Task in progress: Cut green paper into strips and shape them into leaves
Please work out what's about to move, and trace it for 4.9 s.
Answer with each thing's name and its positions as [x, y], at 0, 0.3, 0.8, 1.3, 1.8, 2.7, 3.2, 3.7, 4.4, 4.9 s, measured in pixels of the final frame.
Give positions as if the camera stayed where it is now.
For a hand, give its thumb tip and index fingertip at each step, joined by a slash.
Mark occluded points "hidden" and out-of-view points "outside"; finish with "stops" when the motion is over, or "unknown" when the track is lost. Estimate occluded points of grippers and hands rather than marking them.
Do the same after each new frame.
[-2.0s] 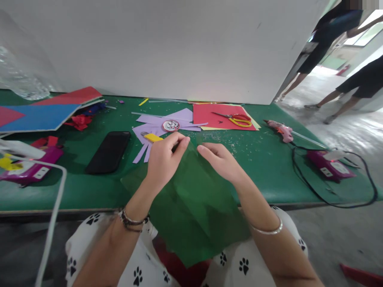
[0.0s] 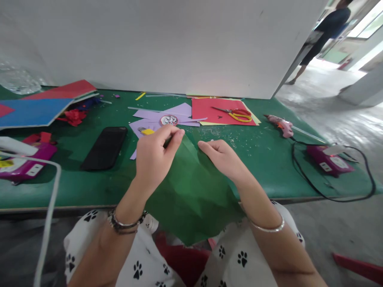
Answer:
green paper sheet: [187, 191] [186, 192] [186, 190] [188, 191] [187, 188] [195, 184] [200, 136] [207, 158] [204, 157] [204, 157]
left hand: [181, 132]/[181, 141] [179, 130]/[179, 140] [179, 130]/[179, 140] [183, 132]/[180, 141] [178, 130]/[176, 138] [192, 163]/[184, 163] [180, 94]/[177, 97] [179, 182]/[182, 184] [184, 181]/[178, 185] [185, 180]/[181, 184]
right hand: [198, 143]/[215, 155] [194, 148]/[213, 160] [196, 150]/[214, 158] [197, 148]/[214, 157] [197, 146]/[214, 156] [199, 167]/[200, 172] [237, 97]/[227, 104] [204, 186]/[203, 188] [212, 180]/[215, 184] [217, 177]/[218, 181]

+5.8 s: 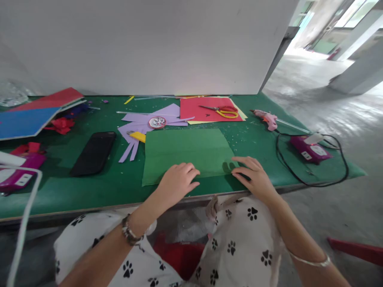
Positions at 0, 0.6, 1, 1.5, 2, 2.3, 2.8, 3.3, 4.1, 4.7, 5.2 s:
green paper sheet: [188, 155] [186, 156] [184, 155] [186, 155] [186, 152] [186, 150] [188, 152] [186, 154] [184, 141] [176, 195] [155, 201]
left hand: [197, 183]/[197, 176] [211, 180]/[203, 179] [207, 177]/[201, 178] [187, 179]/[179, 182] [179, 176]/[172, 182] [175, 177]/[170, 182] [175, 178]/[168, 183] [168, 182]/[164, 186] [156, 183]/[175, 139] [161, 140]/[158, 122] [171, 145]/[167, 154]
right hand: [234, 173]/[231, 176] [226, 173]/[230, 177] [223, 174]/[229, 178] [228, 173]/[235, 172] [200, 171]/[200, 167] [188, 176]/[191, 169] [231, 165]/[237, 161] [236, 164]/[229, 158] [214, 126]/[213, 136] [183, 146]/[188, 120] [175, 142]/[183, 150]

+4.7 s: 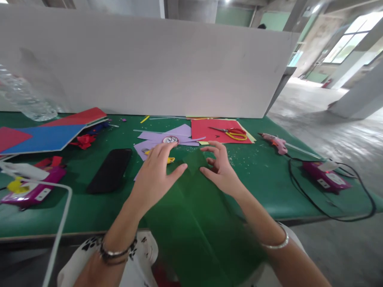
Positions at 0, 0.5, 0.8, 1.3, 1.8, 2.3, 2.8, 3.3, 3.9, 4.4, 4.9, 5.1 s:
green paper sheet: [197, 223] [175, 228] [178, 231] [177, 233] [181, 234] [183, 235] [186, 231] [184, 229] [182, 223] stops
left hand: [183, 164]/[180, 146] [191, 168]/[186, 177] [192, 169]/[190, 178] [194, 165]/[185, 177] [191, 163]/[186, 176] [193, 166]/[181, 178] [193, 165]/[183, 178] [193, 165]/[185, 178] [189, 162]/[178, 176] stops
right hand: [202, 169]/[208, 145] [194, 165]/[202, 174] [197, 164]/[204, 177] [195, 167]/[201, 178] [193, 166]/[201, 179] [196, 164]/[202, 176] [194, 167]/[205, 179] [193, 167]/[205, 178] [197, 165]/[205, 180] [194, 168]/[204, 181] [197, 165]/[205, 181] [194, 171]/[206, 182]

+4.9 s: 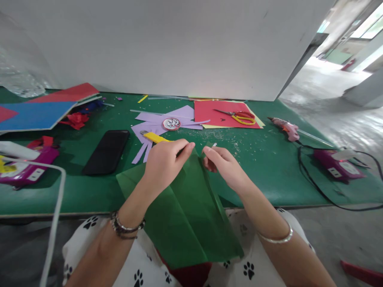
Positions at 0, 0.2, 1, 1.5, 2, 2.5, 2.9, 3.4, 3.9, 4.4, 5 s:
green paper sheet: [183, 209] [183, 208] [182, 204] [179, 199] [178, 200] [178, 198] [175, 197] [174, 197] [173, 196] [171, 194] [171, 193]
left hand: [192, 145]/[179, 160] [193, 145]/[180, 161] [190, 142]/[178, 159] [181, 137]/[171, 154] [181, 137]/[171, 155] [180, 136]/[171, 153] [174, 133]/[167, 151] [174, 133]/[168, 149] [171, 132]/[162, 151] [168, 131]/[161, 149] [168, 131]/[161, 147]
right hand: [202, 148]/[210, 166] [198, 155]/[212, 168] [197, 153]/[213, 169] [199, 151]/[208, 171] [195, 154]/[217, 170] [196, 153]/[213, 169] [197, 153]/[213, 168] [198, 156]/[211, 169] [199, 153]/[207, 170] [197, 156]/[212, 170] [194, 159]/[217, 171]

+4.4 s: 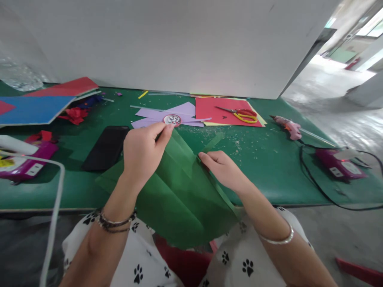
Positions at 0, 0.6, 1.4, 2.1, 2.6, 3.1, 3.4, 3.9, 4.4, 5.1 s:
green paper sheet: [172, 191] [172, 190] [171, 187] [170, 183] [170, 182] [168, 183] [167, 180] [166, 180] [163, 175] [161, 175]
left hand: [170, 127]/[162, 145] [170, 127]/[162, 143] [159, 121]/[150, 140] [152, 117]/[142, 139] [145, 115]/[135, 138] [142, 113]/[131, 137] [134, 110]/[123, 136] [136, 111]/[124, 137] [122, 109]/[110, 135] [116, 107]/[106, 134]
right hand: [198, 154]/[214, 167] [195, 157]/[219, 169] [196, 154]/[215, 168] [195, 155]/[215, 168] [200, 151]/[212, 169] [198, 154]/[219, 167] [203, 150]/[220, 165] [200, 154]/[221, 170] [203, 154]/[217, 170] [207, 149]/[224, 167]

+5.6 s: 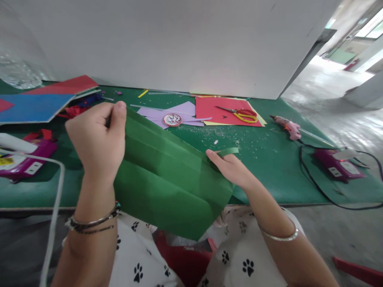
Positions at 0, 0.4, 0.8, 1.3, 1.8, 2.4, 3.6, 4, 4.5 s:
green paper sheet: [163, 175] [158, 171] [160, 171] [158, 169] [157, 170] [157, 168] [162, 190] [161, 191] [170, 180]
left hand: [121, 106]/[110, 133] [106, 103]/[96, 132] [109, 106]/[99, 133] [101, 104]/[92, 131] [104, 104]/[92, 131] [106, 109]/[98, 130] [198, 158]/[193, 162] [195, 157]/[194, 160] [192, 146]/[197, 132]
right hand: [204, 152]/[222, 169] [210, 147]/[223, 164] [206, 153]/[214, 168] [213, 146]/[226, 159] [209, 155]/[211, 163] [213, 152]/[222, 164] [212, 159]/[209, 160] [215, 154]/[212, 157] [211, 153]/[217, 159]

